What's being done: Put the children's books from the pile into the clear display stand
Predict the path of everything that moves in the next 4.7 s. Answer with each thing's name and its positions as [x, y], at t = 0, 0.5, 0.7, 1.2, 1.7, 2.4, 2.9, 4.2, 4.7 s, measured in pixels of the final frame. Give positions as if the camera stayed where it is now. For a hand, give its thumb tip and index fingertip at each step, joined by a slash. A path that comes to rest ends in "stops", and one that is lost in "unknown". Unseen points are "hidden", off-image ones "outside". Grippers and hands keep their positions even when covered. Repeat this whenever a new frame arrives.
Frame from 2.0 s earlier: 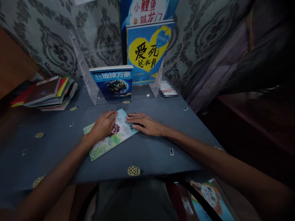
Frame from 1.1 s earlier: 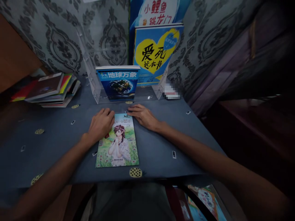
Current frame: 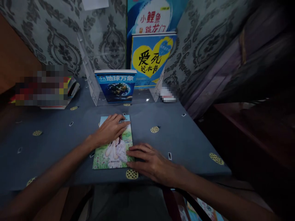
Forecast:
light blue-green book with a girl on the cover: [113, 141] [114, 142] [114, 143] [116, 142] [115, 140] [113, 142] [113, 138] [112, 141] [107, 136]
left hand: [125, 127]/[130, 123] [126, 121]/[131, 117] [126, 121]/[131, 116] [129, 150]/[130, 135] [131, 168]/[132, 147] [106, 146]/[111, 140] [129, 143]/[128, 136] [106, 146]/[108, 140] [111, 162]/[114, 152]
right hand: [134, 169]/[126, 166] [132, 167]/[124, 159] [129, 150]/[122, 143] [127, 123]/[121, 119] [128, 123]/[123, 118] [135, 119]/[129, 121] [134, 119]/[130, 122] [133, 137]/[128, 134] [125, 120]/[120, 119]

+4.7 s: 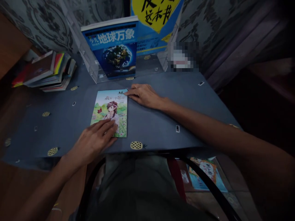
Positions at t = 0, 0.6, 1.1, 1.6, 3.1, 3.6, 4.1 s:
light blue-green book with a girl on the cover: [110, 112] [109, 113] [110, 115] [110, 115] [111, 52] [113, 40] [115, 47]
left hand: [115, 136]/[119, 127] [113, 136]/[118, 130] [101, 111]/[100, 101] [100, 103]/[100, 98] [98, 57]/[97, 63] [97, 41]/[94, 44] [100, 47]/[97, 46]
right hand: [128, 96]/[123, 95] [128, 114]/[116, 112] [124, 121]/[121, 111] [126, 119]/[121, 104] [130, 56]/[129, 60] [131, 39]/[131, 45] [132, 47]/[130, 51]

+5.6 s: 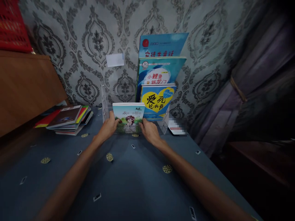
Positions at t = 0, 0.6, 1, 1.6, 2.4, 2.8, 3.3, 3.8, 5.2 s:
left hand: [118, 119]/[117, 116] [117, 119]/[117, 113] [117, 124]/[117, 113] [118, 125]/[117, 112] [119, 121]/[117, 115] [117, 117]/[117, 116] [117, 117]/[117, 116] [111, 117]/[111, 117] [71, 124]/[69, 118]

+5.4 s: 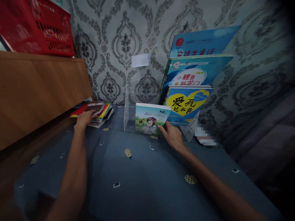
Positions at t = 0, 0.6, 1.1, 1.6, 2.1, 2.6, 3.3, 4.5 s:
left hand: [96, 114]/[95, 111] [93, 109]/[91, 110] [94, 110]/[92, 111] [98, 114]/[94, 113] [99, 118]/[95, 114] [106, 113]/[101, 113] [139, 116]/[140, 112] [139, 116]/[136, 112]

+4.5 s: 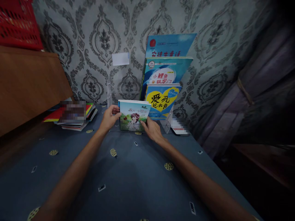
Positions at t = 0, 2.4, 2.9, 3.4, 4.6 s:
light blue-green book with a girl on the cover: [133, 117] [121, 117] stops
left hand: [122, 114]/[119, 110] [111, 110]/[109, 105] unknown
right hand: [142, 121]/[144, 121] [159, 119]/[161, 122] [159, 119]/[163, 123] [158, 120]/[158, 121] [158, 136]/[157, 133]

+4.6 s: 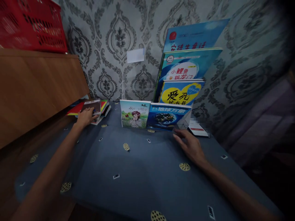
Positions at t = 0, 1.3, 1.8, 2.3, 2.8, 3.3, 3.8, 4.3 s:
dark blue-purple book with gold title and brown back: [90, 108] [110, 161] [136, 166] [142, 170] [143, 169] [146, 171] [146, 174] [141, 161]
left hand: [98, 114]/[95, 109] [89, 166]/[97, 162] [137, 130]/[136, 136] [128, 149]/[130, 144] [125, 151]/[129, 145] [145, 186]/[150, 172] [148, 199]/[164, 196] [126, 191]/[144, 188]
right hand: [174, 135]/[172, 132] [124, 165]/[120, 156] [146, 172]/[147, 174] [139, 169]/[134, 155] [138, 155]/[135, 142] [141, 151]/[137, 140] [141, 150]/[138, 140] [128, 163]/[124, 153]

